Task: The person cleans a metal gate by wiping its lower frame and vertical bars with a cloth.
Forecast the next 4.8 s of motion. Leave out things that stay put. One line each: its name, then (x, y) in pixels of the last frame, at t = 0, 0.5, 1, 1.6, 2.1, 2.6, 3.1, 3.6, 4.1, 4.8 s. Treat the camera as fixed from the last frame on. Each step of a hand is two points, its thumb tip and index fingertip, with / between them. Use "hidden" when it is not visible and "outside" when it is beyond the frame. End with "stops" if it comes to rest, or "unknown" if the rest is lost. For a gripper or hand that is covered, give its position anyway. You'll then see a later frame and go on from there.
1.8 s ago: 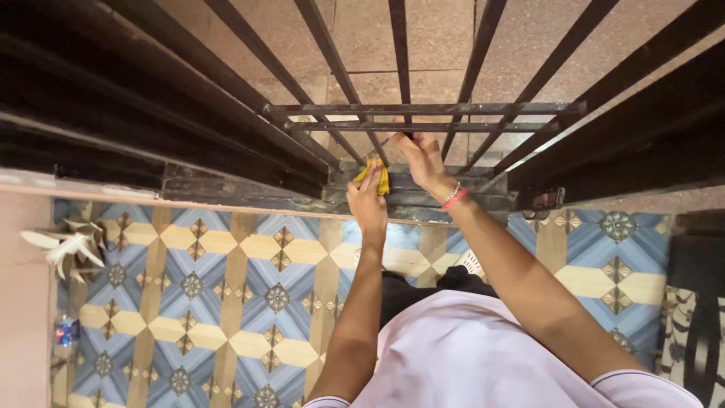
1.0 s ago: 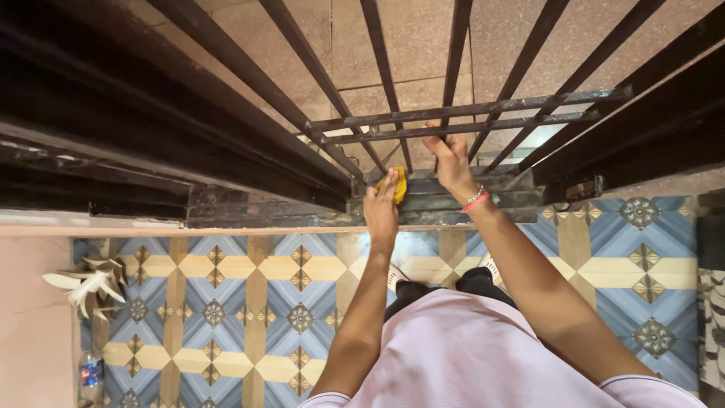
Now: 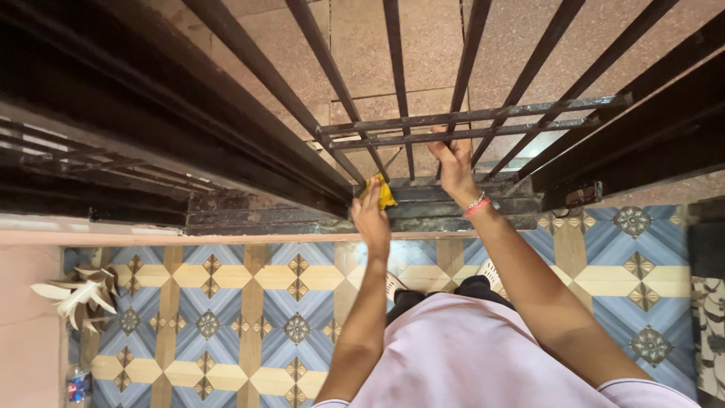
yellow cloth: (384, 193) (378, 195) (375, 211) (369, 202) (373, 200) (375, 198) (376, 198) (388, 203) (374, 202) (398, 205)
left hand: (376, 209)/(376, 180) (368, 210)/(375, 182) (369, 227)/(376, 206) (375, 220)/(371, 194) (379, 216)/(374, 189) (383, 212)/(376, 186) (378, 212)/(378, 189) (384, 215)/(390, 196) (370, 215)/(373, 195) (392, 222)/(399, 200)
right hand: (431, 135)/(441, 152) (422, 137)/(426, 148) (423, 135)/(428, 147) (423, 135)/(430, 149) (425, 137)/(427, 141) (425, 136)/(431, 149) (429, 133)/(434, 147) (426, 134)/(430, 147) (424, 134)/(428, 142) (414, 136)/(418, 151)

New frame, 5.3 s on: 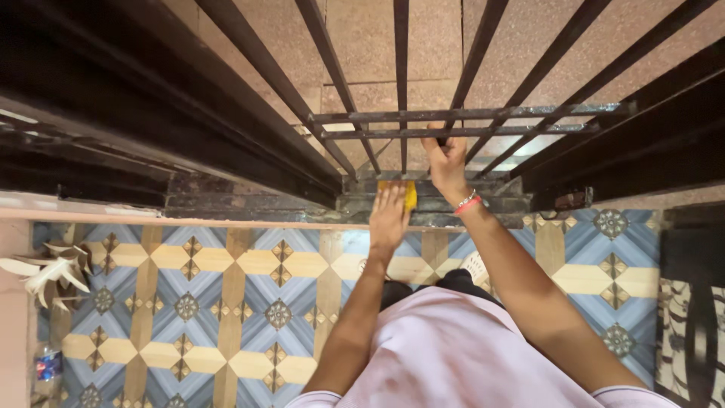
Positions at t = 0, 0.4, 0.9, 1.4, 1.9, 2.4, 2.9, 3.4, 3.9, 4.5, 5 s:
yellow cloth: (399, 194) (420, 199) (408, 197) (409, 190) (419, 197) (421, 191) (407, 190) (425, 190) (423, 193) (397, 216) (358, 277)
left hand: (409, 207)/(401, 184) (433, 216)/(420, 185) (422, 215)/(403, 186) (442, 211)/(420, 180) (440, 211)/(427, 185) (417, 198)/(419, 185) (400, 200)/(404, 187) (419, 207)/(426, 187) (417, 209)/(428, 187) (396, 230)/(398, 216) (353, 290)/(353, 278)
right hand: (425, 132)/(428, 143) (422, 137)/(427, 151) (424, 140)/(429, 154) (422, 143)/(423, 152) (432, 143)/(432, 144) (432, 139)/(434, 148) (431, 138)/(429, 148) (444, 133)/(447, 138) (448, 134)/(452, 142) (382, 167)/(384, 173) (389, 222)/(408, 187)

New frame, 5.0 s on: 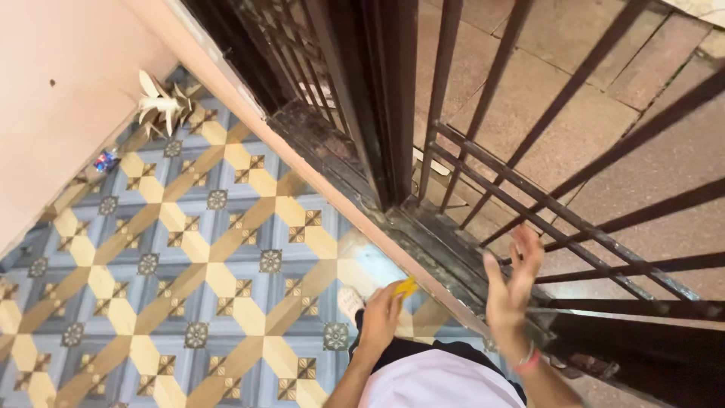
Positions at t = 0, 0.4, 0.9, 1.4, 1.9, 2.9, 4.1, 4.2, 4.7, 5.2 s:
yellow cloth: (406, 288) (365, 287) (375, 206) (330, 174) (365, 176) (366, 165) (354, 189) (358, 191) (359, 185) (365, 194)
left hand: (398, 298)/(400, 286) (363, 295)/(365, 282) (321, 241)/(315, 222) (262, 342)/(264, 354) (205, 185)/(210, 184) (251, 242)/(251, 239) (239, 248)/(238, 250) (238, 251)/(236, 253) (239, 255)/(236, 256) (242, 247)/(239, 248)
right hand: (489, 257)/(525, 231) (376, 320)/(385, 291) (370, 209)/(369, 201) (338, 182)/(329, 164) (369, 191)/(370, 167) (367, 186)/(366, 154) (355, 210)/(350, 181) (362, 213)/(353, 186) (367, 206)/(359, 183) (367, 209)/(360, 187)

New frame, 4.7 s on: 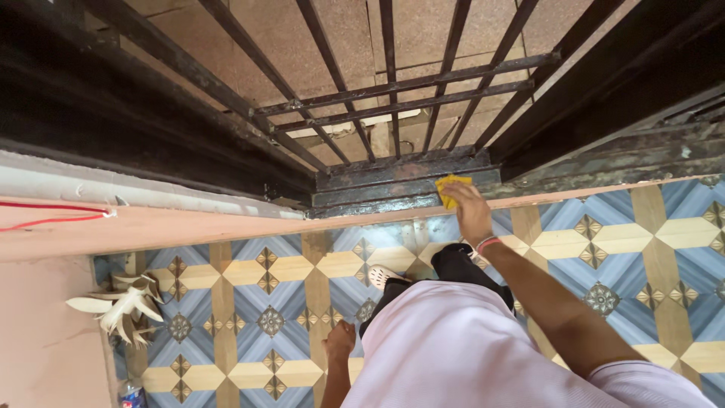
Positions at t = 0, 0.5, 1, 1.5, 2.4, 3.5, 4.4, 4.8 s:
yellow cloth: (452, 189) (460, 193) (463, 191) (468, 191) (457, 197) (424, 183) (397, 232) (390, 244)
left hand: (355, 321)/(350, 325) (353, 313)/(349, 316) (355, 324)/(351, 328) (348, 318)/(339, 316) (364, 328)/(357, 335) (371, 349)/(368, 348) (393, 238)/(395, 228) (389, 242)/(382, 232)
right hand: (470, 203)/(452, 187) (469, 206)/(453, 190) (463, 195)/(461, 184) (464, 192)/(464, 186) (460, 208)/(450, 192) (441, 193)/(421, 175) (433, 207)/(430, 197) (451, 137)/(462, 110)

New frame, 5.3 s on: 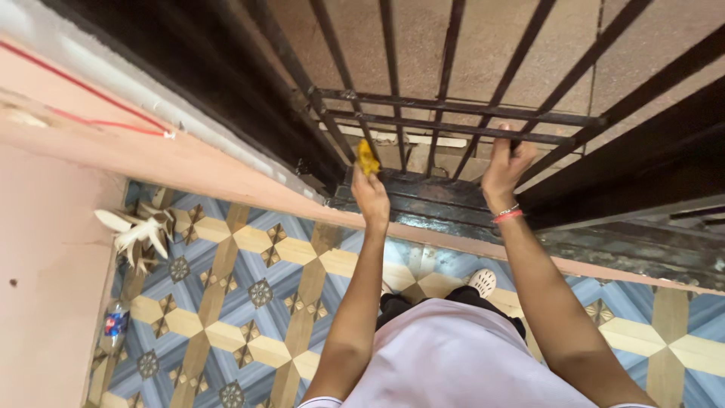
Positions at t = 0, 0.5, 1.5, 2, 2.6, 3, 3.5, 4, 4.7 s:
yellow cloth: (367, 159) (375, 156) (364, 145) (355, 156) (392, 163) (394, 179) (390, 177) (386, 178) (409, 191)
left hand: (370, 173)/(360, 155) (376, 167)/(369, 149) (366, 146)/(365, 134) (357, 162)/(356, 149) (392, 187)/(392, 160) (393, 195)/(396, 166) (387, 195)/(393, 171) (379, 194)/(392, 170) (396, 214)/(413, 181)
right hand: (505, 126)/(498, 154) (503, 128)/(500, 155) (512, 136)/(510, 146) (501, 129)/(504, 145) (503, 124)/(499, 136) (502, 124)/(500, 146) (504, 124)/(500, 141) (503, 124)/(500, 145) (510, 117)/(509, 140)

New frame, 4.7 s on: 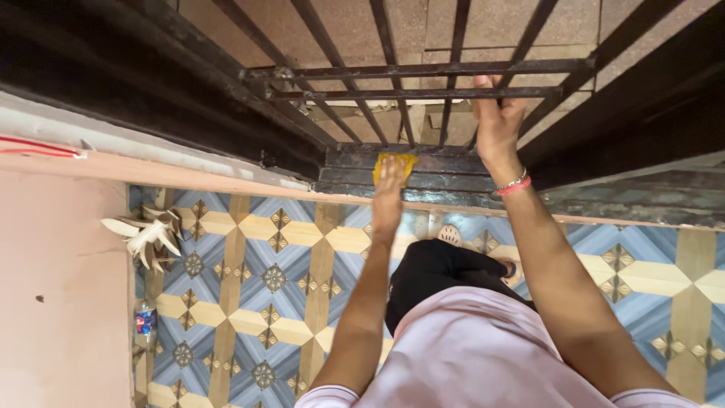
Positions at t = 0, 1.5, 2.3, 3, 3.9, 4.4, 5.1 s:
yellow cloth: (394, 169) (406, 164) (409, 164) (444, 170) (471, 174) (468, 160) (417, 177)
left hand: (385, 194)/(396, 158) (408, 175)/(413, 155) (415, 173)/(415, 157) (443, 186)/(451, 163) (470, 186)/(477, 172) (474, 178)/(479, 165) (417, 200)/(417, 172)

